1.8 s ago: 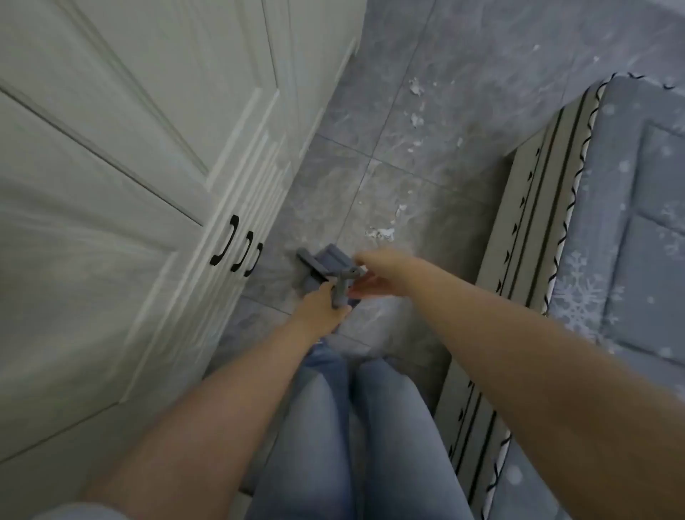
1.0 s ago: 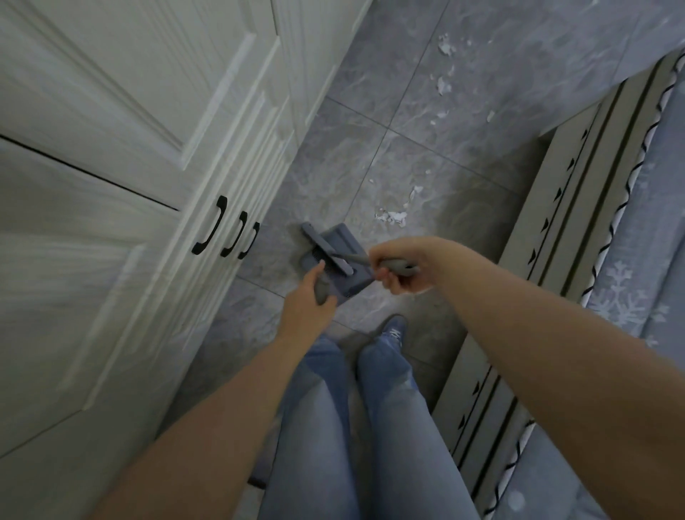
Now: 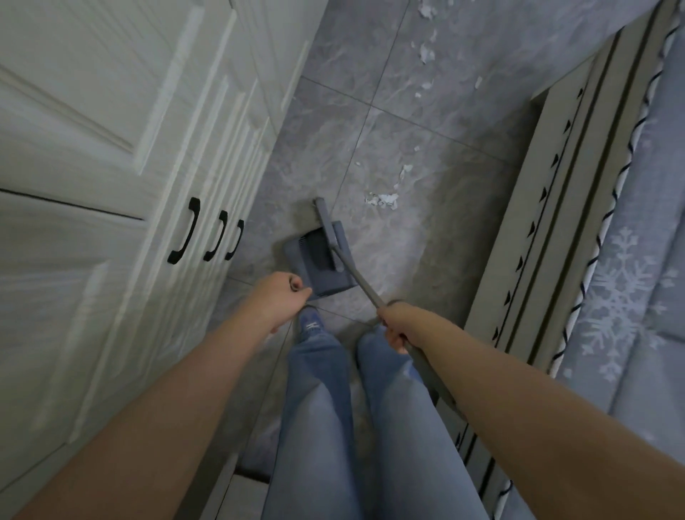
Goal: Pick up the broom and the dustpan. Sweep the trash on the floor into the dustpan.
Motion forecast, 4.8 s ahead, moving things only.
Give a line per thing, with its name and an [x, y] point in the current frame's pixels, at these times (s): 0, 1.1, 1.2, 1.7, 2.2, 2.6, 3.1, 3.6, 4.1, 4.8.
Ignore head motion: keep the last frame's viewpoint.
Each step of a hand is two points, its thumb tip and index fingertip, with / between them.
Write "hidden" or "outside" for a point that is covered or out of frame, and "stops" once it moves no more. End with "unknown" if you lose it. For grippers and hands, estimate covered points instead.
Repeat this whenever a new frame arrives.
gray long-handled broom: [356, 276] [419, 329] [421, 329] [415, 325] [433, 326] [413, 292] [422, 212] [388, 203] [366, 198] [358, 122]
gray upright dustpan: [319, 261] [403, 271] [404, 272] [404, 277] [389, 268] [346, 231] [320, 159] [328, 148] [316, 145] [280, 160]
clump of white paper scraps: [383, 199] [383, 199] [383, 199] [383, 199] [383, 199] [383, 199] [383, 199] [358, 197] [331, 195] [294, 203]
left hand: [308, 288]/[297, 298] [377, 282]/[363, 288] [376, 280]/[362, 286] [378, 291]/[364, 299] [371, 275]/[357, 286] [326, 227]/[312, 241] [299, 159]/[287, 166] [299, 141]/[293, 156] [296, 141]/[289, 157] [265, 182]/[260, 202]
right hand: [380, 315]/[383, 325] [387, 363]/[389, 373] [396, 372]/[393, 385] [396, 368]/[391, 367] [409, 372]/[407, 373] [395, 340]/[394, 342] [412, 257]/[412, 258] [382, 245]/[387, 244] [360, 249]/[367, 249] [368, 148]/[372, 151]

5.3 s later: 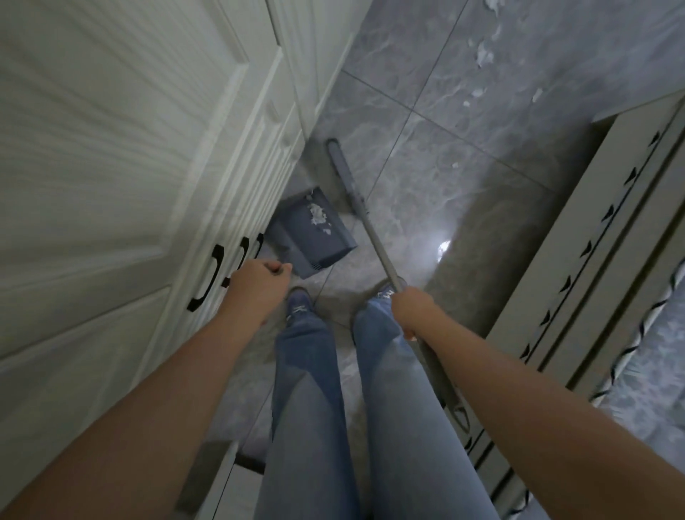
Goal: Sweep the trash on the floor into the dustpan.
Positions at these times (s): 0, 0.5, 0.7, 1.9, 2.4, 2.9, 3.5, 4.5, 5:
gray long-handled broom: [381, 252] [356, 255] [360, 241] [406, 283] [544, 340] [521, 325] [505, 282] [458, 62] [407, 55]
gray upright dustpan: [309, 234] [301, 240] [301, 243] [377, 232] [480, 234] [532, 244] [527, 227] [462, 69] [447, 40]
clump of white paper scraps: [318, 214] [312, 220] [310, 219] [356, 210] [403, 208] [431, 218] [430, 216] [404, 146] [403, 144]
left hand: [288, 261]/[286, 273] [289, 263]/[291, 284] [294, 262]/[296, 279] [362, 237]/[345, 245] [460, 227]/[437, 236] [507, 230]/[480, 237] [505, 230]/[480, 236] [434, 113]/[417, 119] [419, 88]/[405, 99]
right hand: [391, 307]/[398, 297] [382, 306]/[383, 307] [390, 287]/[395, 280] [383, 336]/[394, 331] [519, 371]/[524, 374] [506, 349]/[490, 352] [484, 306]/[471, 318] [457, 123]/[469, 125] [407, 96]/[410, 96]

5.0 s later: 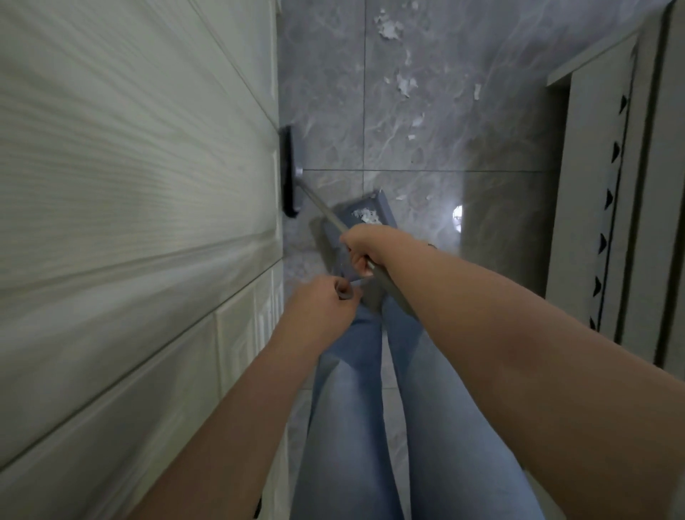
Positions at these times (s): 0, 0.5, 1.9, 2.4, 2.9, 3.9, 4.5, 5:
gray long-handled broom: [330, 214] [437, 187] [455, 238] [459, 232] [444, 210] [396, 236] [479, 239] [591, 252]
gray upright dustpan: [359, 227] [387, 228] [375, 198] [355, 211] [333, 204] [322, 206] [433, 170] [544, 168]
clump of white paper scraps: [368, 217] [397, 208] [388, 180] [360, 191] [333, 185] [325, 185] [448, 153] [563, 156]
left hand: [354, 283]/[345, 307] [368, 261]/[349, 281] [360, 201]/[351, 222] [335, 234]/[326, 260] [330, 238]/[325, 262] [314, 227]/[313, 247] [418, 188]/[397, 209] [537, 170]/[520, 182]
right hand: [348, 245]/[350, 253] [457, 226]/[461, 236] [451, 305]/[455, 294] [451, 291]/[454, 288] [435, 264]/[441, 265] [416, 273]/[424, 284] [484, 308]/[483, 305] [573, 308]/[585, 312]

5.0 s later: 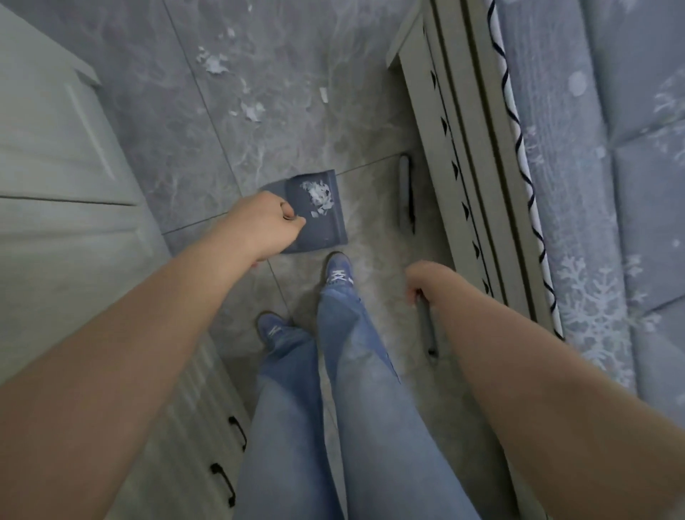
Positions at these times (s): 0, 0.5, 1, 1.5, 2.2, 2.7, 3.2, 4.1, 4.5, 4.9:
gray long-handled broom: [414, 249] [448, 244] [422, 242] [368, 204] [219, 66] [196, 109] [192, 86] outside [143, 51] [203, 46]
gray upright dustpan: [307, 212] [372, 171] [368, 154] [299, 132] [61, 38] [52, 28] [24, 6] outside outside [7, 3]
clump of white paper scraps: [319, 195] [390, 158] [382, 141] [319, 114] [56, 10] [53, 2] outside outside outside outside
left hand: [300, 216]/[291, 231] [344, 182]/[334, 199] [343, 174]/[335, 190] [281, 135]/[272, 155] [29, 74]/[25, 96] [12, 60]/outside outside outside outside outside
right hand: [414, 306]/[424, 306] [429, 299]/[433, 300] [403, 290]/[408, 290] [349, 265]/[357, 265] [236, 115]/[231, 123] [208, 137]/[223, 161] [212, 117]/[230, 146] [192, 58]/[206, 41] [182, 87]/[200, 97] [211, 108]/[233, 102]

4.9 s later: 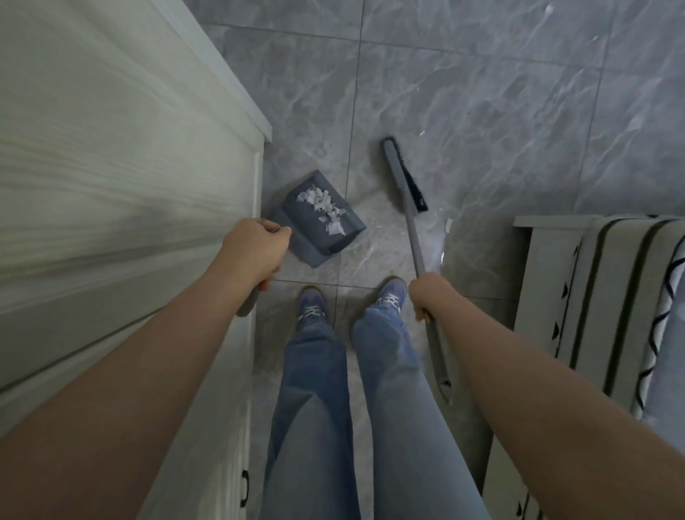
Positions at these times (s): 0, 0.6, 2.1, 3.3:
gray long-handled broom: [415, 247] [525, 296] [517, 314] [483, 326]
gray upright dustpan: [317, 219] [396, 219] [529, 232] [503, 173]
clump of white paper scraps: [323, 207] [410, 215] [545, 232] [521, 181]
left hand: [285, 229]/[281, 245] [373, 234]/[355, 252] [485, 222]/[477, 233] [471, 157]/[449, 159]
right hand: [402, 304]/[416, 294] [516, 329]/[518, 342] [505, 356]/[501, 367] [459, 346]/[473, 350]

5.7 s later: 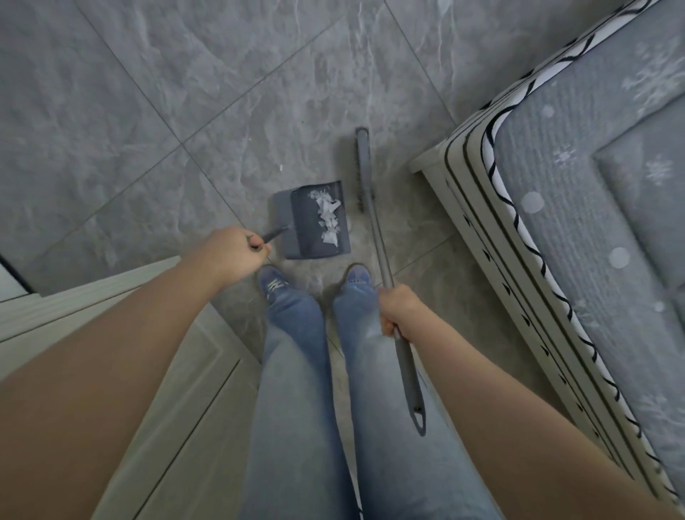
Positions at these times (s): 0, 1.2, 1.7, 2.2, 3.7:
gray long-handled broom: [382, 257] [281, 158] [170, 190] [149, 173] outside
gray upright dustpan: [310, 221] [87, 173] [48, 166] [28, 163] outside
clump of white paper scraps: [327, 214] [97, 161] [59, 154] [38, 150] outside
left hand: [267, 244]/[257, 260] [37, 185]/[12, 204] outside outside/[9, 182] outside
right hand: [375, 296]/[376, 306] [290, 197]/[290, 205] [190, 225]/[185, 244] [168, 201]/[157, 207] [180, 57]/[205, 51]

